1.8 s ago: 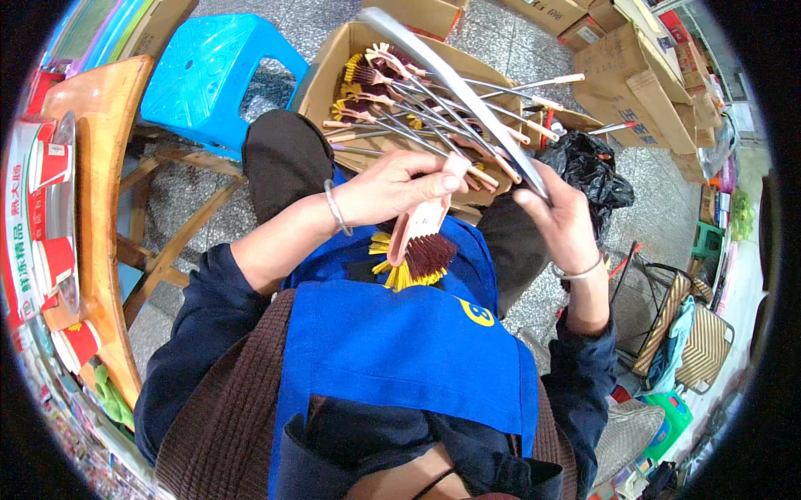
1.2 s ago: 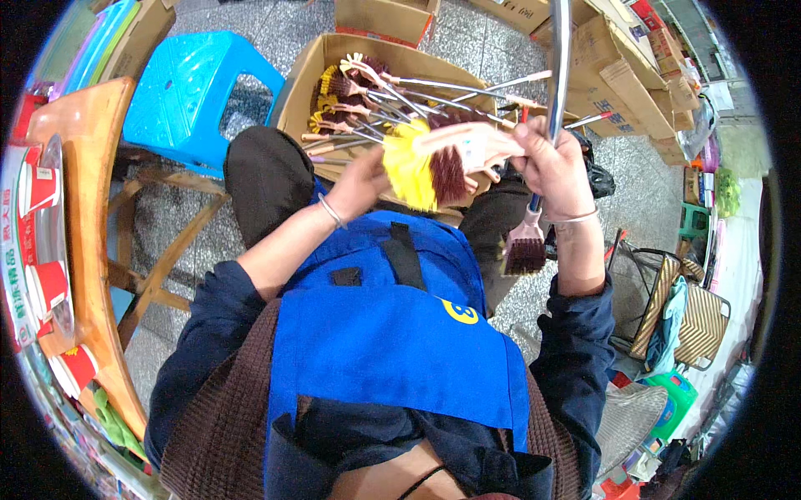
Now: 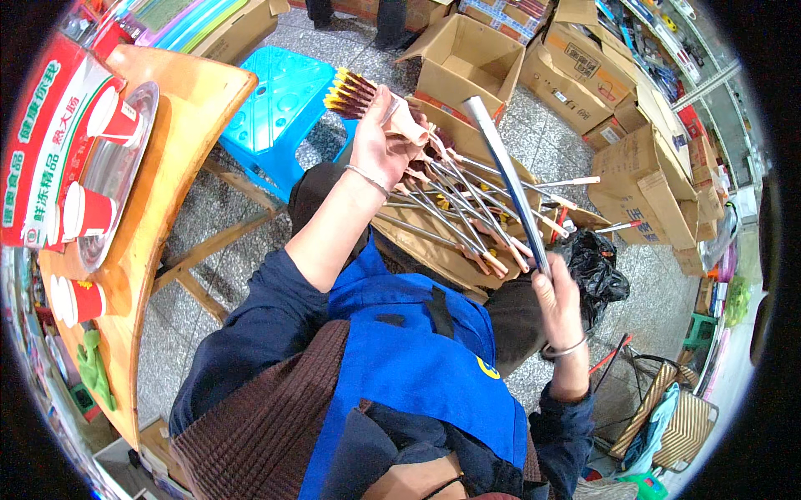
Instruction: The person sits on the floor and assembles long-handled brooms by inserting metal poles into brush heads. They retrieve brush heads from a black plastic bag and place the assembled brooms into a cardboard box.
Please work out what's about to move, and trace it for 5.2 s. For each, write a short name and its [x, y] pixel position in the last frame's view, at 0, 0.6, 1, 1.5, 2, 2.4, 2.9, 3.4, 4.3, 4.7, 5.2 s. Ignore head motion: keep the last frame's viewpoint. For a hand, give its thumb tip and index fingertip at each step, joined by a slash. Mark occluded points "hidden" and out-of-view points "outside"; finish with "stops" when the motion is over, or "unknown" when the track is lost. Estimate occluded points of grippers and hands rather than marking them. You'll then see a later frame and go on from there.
pink brush head with maroon and yellow bristles: [378, 110] [375, 117] [378, 114] [381, 109] [372, 103] [336, 116] [388, 182] [422, 244] [404, 224] [418, 233] [418, 233]
metal pole with attached brush head: [534, 237] [494, 266] [495, 269] [511, 266] [507, 278] [524, 282] [552, 279] [555, 284] [544, 275] [547, 274] [573, 274]
left hand: [381, 86]/[401, 102] [383, 96]/[403, 112] [390, 98]/[406, 112] [410, 111]/[414, 123] [406, 123]/[405, 116] [351, 116]/[359, 112] [404, 195]/[407, 197] [407, 246]/[408, 231] [392, 236]/[391, 209] [370, 234]/[372, 220] [362, 238]/[365, 228]
right hand: [535, 272]/[537, 257] [502, 293]/[500, 284] [502, 292]/[501, 284] [516, 294]/[522, 282] [508, 299]/[514, 285] [507, 274]/[520, 268] [548, 287]/[556, 281] [550, 292]/[560, 287] [538, 283]/[550, 279] [543, 282]/[550, 283] [563, 281]/[568, 278]

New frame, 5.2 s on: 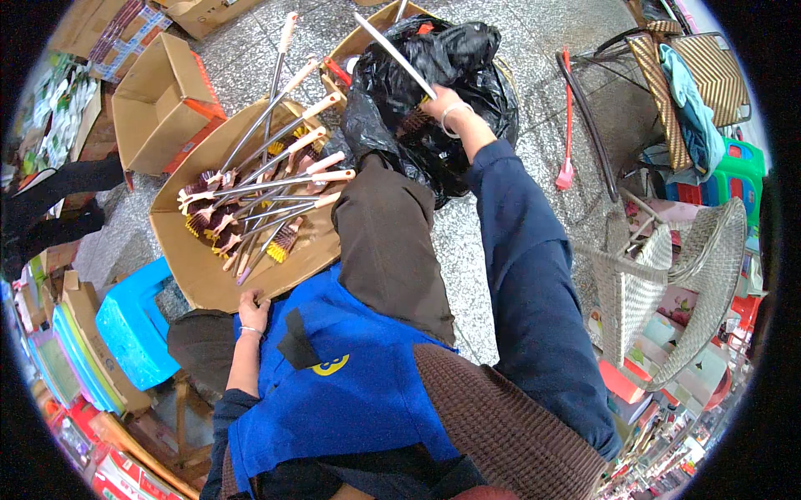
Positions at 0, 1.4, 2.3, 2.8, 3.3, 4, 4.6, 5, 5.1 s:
metal pole with attached brush head: [423, 85] [494, 115] [349, 267] [341, 312] [340, 307] [336, 300] [320, 269] [264, 216] [208, 201]
pink plastic handle grip: hidden [476, 118] [277, 276] [200, 289] [201, 290] [196, 310] [220, 260] [243, 262] [250, 263]
left hand: [265, 302]/[258, 293] [279, 297]/[274, 290] [204, 271]/[217, 270] [138, 296]/[146, 300] [139, 299]/[146, 301] [126, 327]/[135, 329] [168, 284]/[165, 277] [270, 286]/[269, 274] [227, 271]/[233, 274]
right hand: [422, 105]/[426, 93] [478, 130]/[488, 137] [352, 316]/[358, 300] [369, 320]/[369, 309] [365, 316]/[368, 305] [370, 314]/[373, 310] [339, 288]/[331, 268] [270, 304]/[231, 297] [267, 306]/[228, 283]

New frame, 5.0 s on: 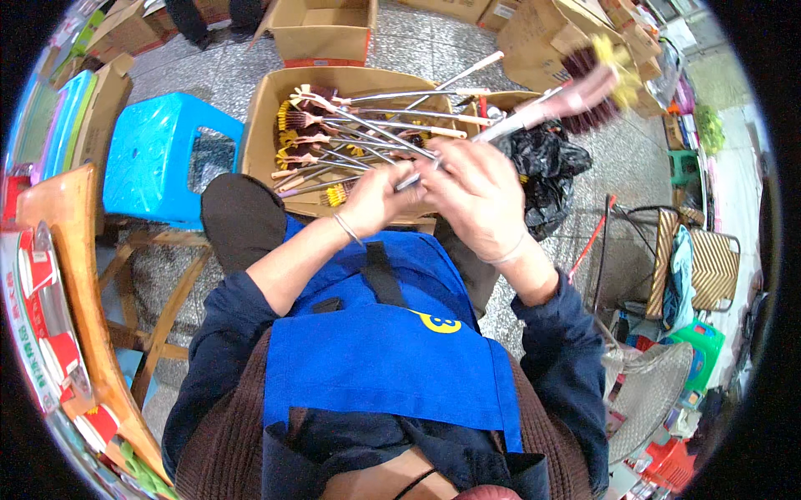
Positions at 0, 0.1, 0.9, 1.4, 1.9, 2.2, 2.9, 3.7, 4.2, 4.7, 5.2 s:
pink brush head with maroon and yellow bristles: [339, 192] [339, 192] [339, 192] [339, 192] [339, 192] [339, 192] [339, 192] [339, 192] [363, 196] [351, 193] [388, 190]
metal pole with attached brush head: [469, 146] [414, 105] [320, 152] [328, 155] [326, 159] [328, 144] [377, 116] stops
pink plastic handle grip: [374, 167] [381, 171] [446, 209] [445, 239] [449, 234] [424, 230] [475, 124] stops
left hand: [422, 192]/[416, 185] [401, 156]/[394, 163] [240, 99]/[251, 112] [249, 82]/[255, 108] [248, 97]/[253, 122] [284, 94]/[295, 107] [336, 230]/[331, 226] [352, 214]/[338, 196] [352, 205]/[353, 208] [345, 193]/[344, 195] [379, 201]/[377, 197]
right hand: [448, 196]/[440, 167] [445, 196]/[451, 157] [451, 225]/[459, 201] [435, 250]/[447, 228] [437, 244]/[434, 239] [409, 233]/[417, 228] [468, 131]/[472, 100] [509, 178]/[511, 174] [506, 177]/[506, 177] [495, 173]/[497, 170] [420, 215]/[425, 165]

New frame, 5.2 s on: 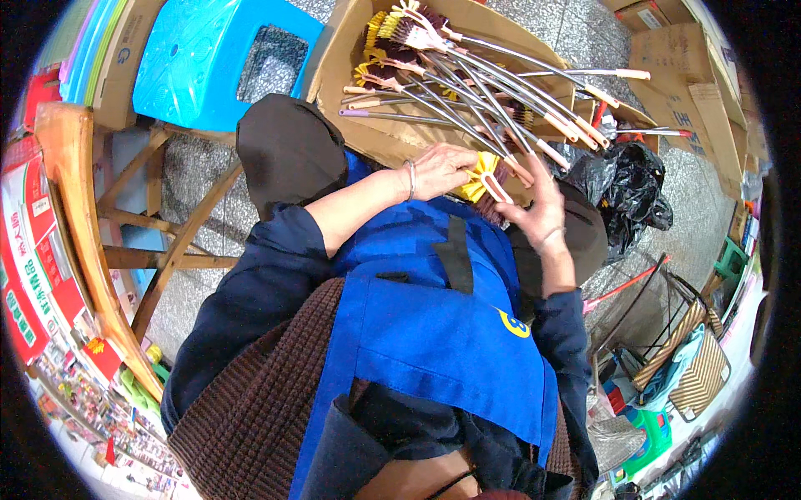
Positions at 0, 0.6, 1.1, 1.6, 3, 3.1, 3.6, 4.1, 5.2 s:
pink brush head with maroon and yellow bristles: [486, 184] [476, 147] [414, 111] [409, 127] stops
left hand: [464, 176]/[462, 169] [461, 161]/[458, 155] [419, 139]/[417, 131] [380, 115]/[374, 108] [376, 124]/[367, 105] [376, 125]/[368, 110] [365, 121]/[357, 115] [377, 129]/[373, 116] [310, 114]/[309, 106]
right hand: [501, 209]/[529, 158] [470, 174]/[487, 139] [589, 210]/[611, 198] [613, 221]/[626, 215] [608, 230]/[610, 226] [607, 227]/[608, 225] [607, 225]/[608, 221] [609, 225]/[610, 223] [591, 204]/[592, 206]

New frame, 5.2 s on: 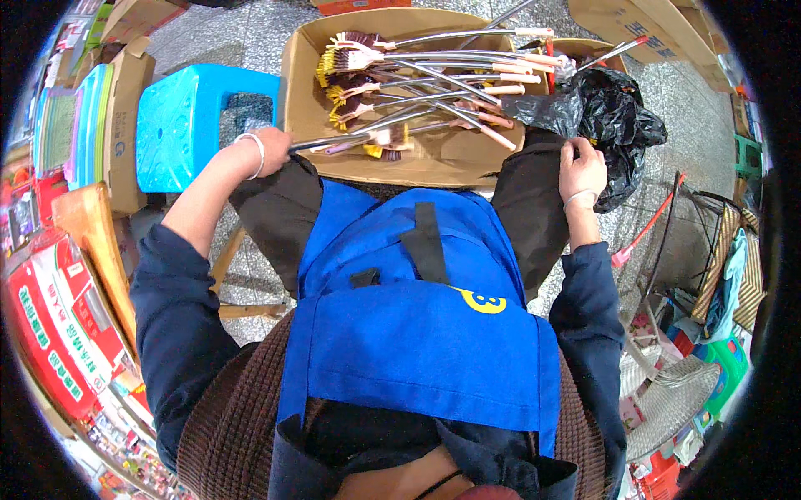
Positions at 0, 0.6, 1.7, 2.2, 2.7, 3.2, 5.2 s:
metal pole with attached brush head: [313, 144] [259, 77] [357, 141] [331, 149] [339, 144] [339, 146] [366, 113]
black plastic bag: [606, 122] [606, 122] [606, 122] [579, 128] [587, 126] [579, 127] [616, 144]
pink brush head with maroon and yellow bristles: hidden hidden [568, 131] [568, 131] [568, 131] [580, 129] [590, 149]
left hand: [283, 153]/[281, 147] [246, 131]/[247, 132] [330, 71]/[329, 99] [316, 94]/[316, 116] [332, 97]/[332, 117] [333, 102]/[333, 120] [318, 44]/[314, 74]
right hand: [567, 142]/[570, 144] [564, 139]/[567, 136] [570, 184]/[565, 178] [555, 149]/[555, 148] [567, 82]/[584, 86] [572, 111]/[572, 113] [507, 240]/[513, 213]

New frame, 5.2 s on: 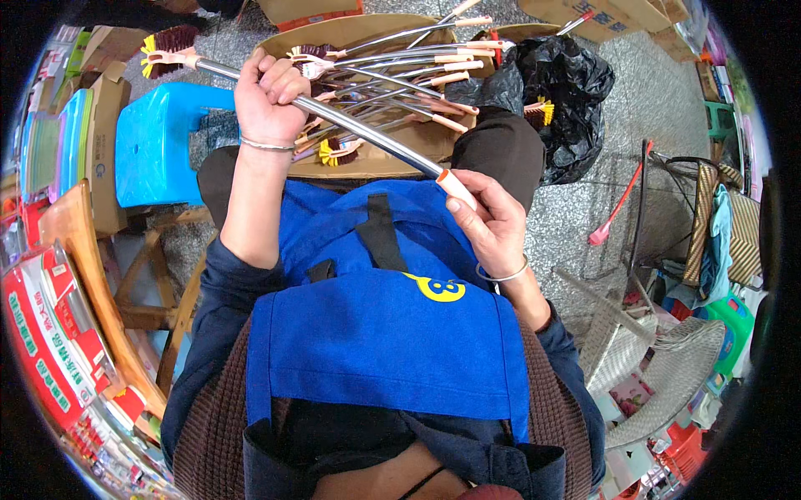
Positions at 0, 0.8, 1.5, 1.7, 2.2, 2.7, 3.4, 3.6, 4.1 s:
metal pole with attached brush head: [307, 104] [289, 118] [286, 118] [285, 117] [287, 118] [287, 122] [278, 106] [291, 102] [292, 65]
pink plastic handle grip: [459, 192] [447, 208] [442, 207] [442, 206] [441, 205] [431, 216] [421, 180] [441, 170] [506, 156]
left hand: [262, 49]/[259, 74] [232, 61]/[233, 85] [237, 61]/[235, 87] [235, 61]/[235, 86] [240, 64]/[241, 87] [240, 64]/[245, 91] [246, 57]/[257, 72] [207, 57]/[219, 67] [189, 19]/[198, 47]
right hand: [451, 203]/[455, 177] [437, 218]/[443, 191] [435, 216]/[440, 189] [433, 214]/[439, 187] [432, 215]/[438, 188] [416, 221]/[419, 205] [407, 187]/[409, 166] [438, 175]/[437, 146] [477, 158]/[494, 129]

